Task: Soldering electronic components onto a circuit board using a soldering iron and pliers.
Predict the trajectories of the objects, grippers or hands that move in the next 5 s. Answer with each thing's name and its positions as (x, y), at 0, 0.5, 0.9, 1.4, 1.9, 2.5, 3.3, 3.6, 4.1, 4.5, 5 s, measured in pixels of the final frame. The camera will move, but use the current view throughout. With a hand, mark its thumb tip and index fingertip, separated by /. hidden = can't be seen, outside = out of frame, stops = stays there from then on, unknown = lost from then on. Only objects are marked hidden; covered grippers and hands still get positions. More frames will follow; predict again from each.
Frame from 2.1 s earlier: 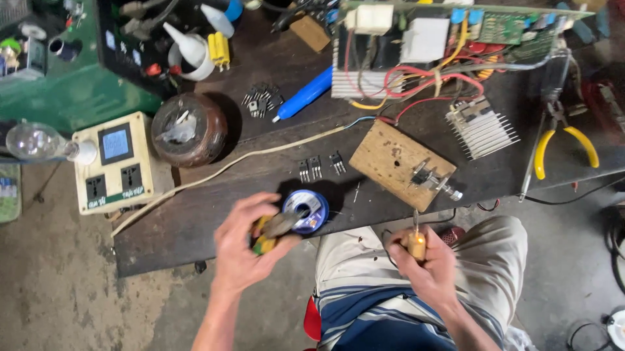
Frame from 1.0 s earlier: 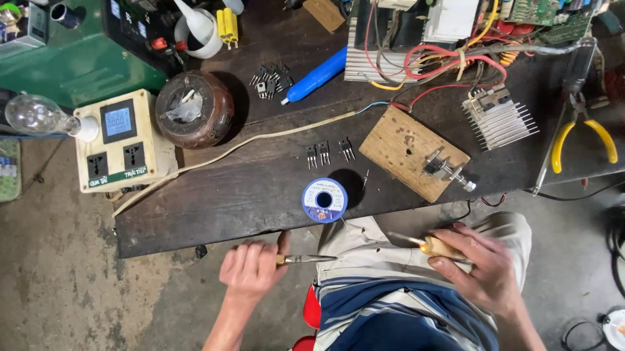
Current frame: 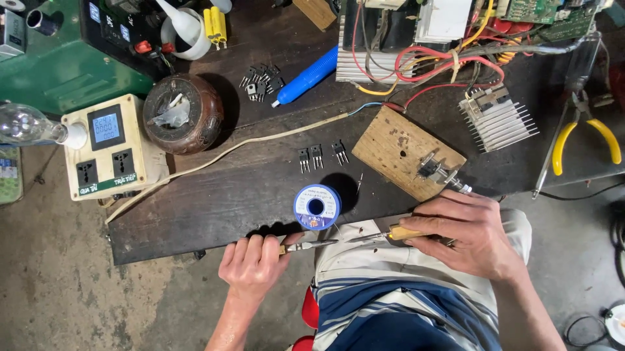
needle-nose pliers with green and yellow handles: (289, 249) (290, 247) (290, 247) (290, 247) (291, 246) (319, 270) (399, 243) (381, 226) (387, 228) (414, 209) (412, 211)
soldering iron with yellowish handle: (404, 232) (403, 229) (402, 229) (402, 228) (403, 228) (538, 250) outside (599, 258) (555, 177) (585, 125) (552, 142)
left hand: (300, 234)/(268, 259) (302, 232)/(269, 258) (302, 230)/(270, 257) (302, 231)/(270, 258) (303, 230)/(271, 257) (326, 242)/(297, 268) (425, 257)/(412, 259) (406, 238)/(394, 244) (407, 236)/(400, 234) (439, 223)/(420, 229) (434, 228)/(429, 231)
right hand: (403, 239)/(401, 223) (404, 236)/(402, 219) (405, 234)/(400, 220) (405, 234)/(400, 220) (406, 233)/(401, 219) (530, 271)/(560, 245) (562, 295)/(612, 309) (569, 273)/(619, 297) (579, 196)/(561, 172) (607, 129)/(582, 122) (558, 146)/(544, 142)

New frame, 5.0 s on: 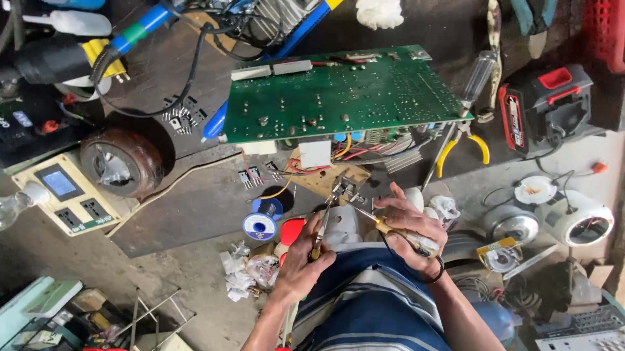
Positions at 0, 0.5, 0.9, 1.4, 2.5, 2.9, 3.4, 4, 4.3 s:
soldering iron with yellowish handle: (389, 229) (380, 229) (374, 228) (373, 226) (371, 223) (371, 224) (370, 228) stops
left hand: (331, 255)/(328, 254) (332, 253)/(323, 255) (330, 251)/(321, 253) (329, 251)/(320, 252) (326, 247)/(329, 214) (323, 246)/(329, 220) (330, 241)/(331, 237) (333, 237)/(332, 236) (335, 236)/(335, 234)
right hand: (389, 237)/(386, 225) (380, 239)/(378, 227) (373, 237)/(371, 226) (370, 236)/(369, 223) (370, 232)/(369, 220) (369, 233)/(369, 221) (368, 237)/(368, 225) (364, 236)/(363, 228) (363, 236)/(361, 227)

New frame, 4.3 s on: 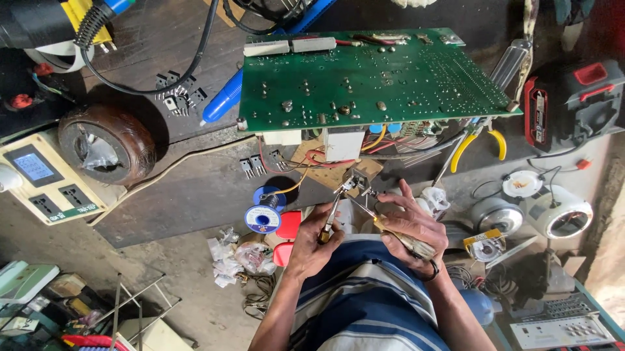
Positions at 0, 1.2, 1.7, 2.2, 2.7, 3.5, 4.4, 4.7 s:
needle-nose pliers with green and yellow handles: (327, 228) (332, 228) (331, 228) (329, 226) (318, 216) (321, 202) stops
soldering iron with yellowish handle: (385, 226) (382, 225) (380, 222) (381, 224) (406, 209) (411, 212) stops
left hand: (344, 231)/(344, 228) (348, 234)/(349, 225) (348, 233)/(346, 208) (344, 233)/(345, 229) (338, 214)/(337, 218) (347, 192)/(333, 201) stops
right hand: (382, 234)/(380, 223) (378, 233)/(378, 224) (377, 233)/(377, 224) (377, 233)/(376, 224) (385, 224)/(400, 215) (377, 206)/(402, 219) (380, 203)/(403, 219) (382, 203)/(399, 221)

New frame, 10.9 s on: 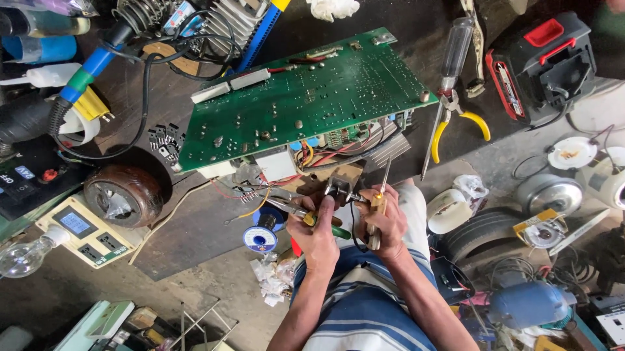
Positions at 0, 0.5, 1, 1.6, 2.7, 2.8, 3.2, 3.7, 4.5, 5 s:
needle-nose pliers with green and yellow handles: (303, 214) (301, 213) (293, 239) (332, 298) (318, 263) (318, 262) (325, 244) (326, 240) stops
soldering iron with yellowish handle: (377, 206) (379, 209) (406, 233) (374, 271) (402, 246) (394, 247) (381, 240) (369, 238) stops
left hand: (325, 197)/(314, 209) (324, 200)/(312, 211) (317, 228)/(306, 238) (350, 300)/(341, 295) (331, 262)/(325, 252) (329, 261)/(323, 254) (336, 243)/(331, 247) (338, 247)/(332, 251) (332, 245)/(333, 225) (331, 244)/(331, 234)
right hand: (359, 202)/(367, 218) (361, 206)/(366, 217) (370, 244)/(393, 252) (343, 293)/(373, 293) (416, 263)/(406, 234) (406, 261)/(399, 240) (386, 251)/(386, 232) (372, 246)/(374, 236) (366, 242)/(370, 230) (367, 243)/(370, 230)

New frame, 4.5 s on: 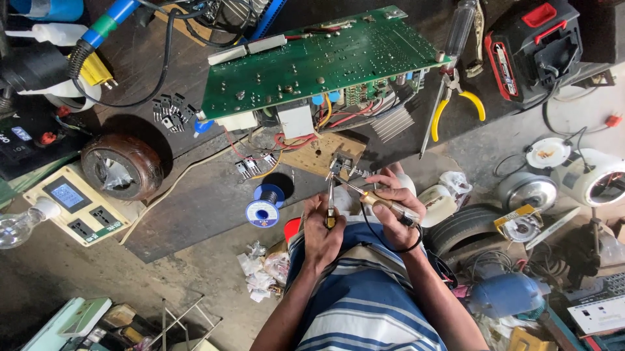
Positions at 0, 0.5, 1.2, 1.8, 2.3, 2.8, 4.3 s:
left hand: (337, 216)/(337, 197) (335, 216)/(335, 207) (336, 217)/(335, 201) (334, 214)/(334, 210) (334, 215)/(333, 211) (334, 216)/(333, 210) (334, 216)/(330, 218)

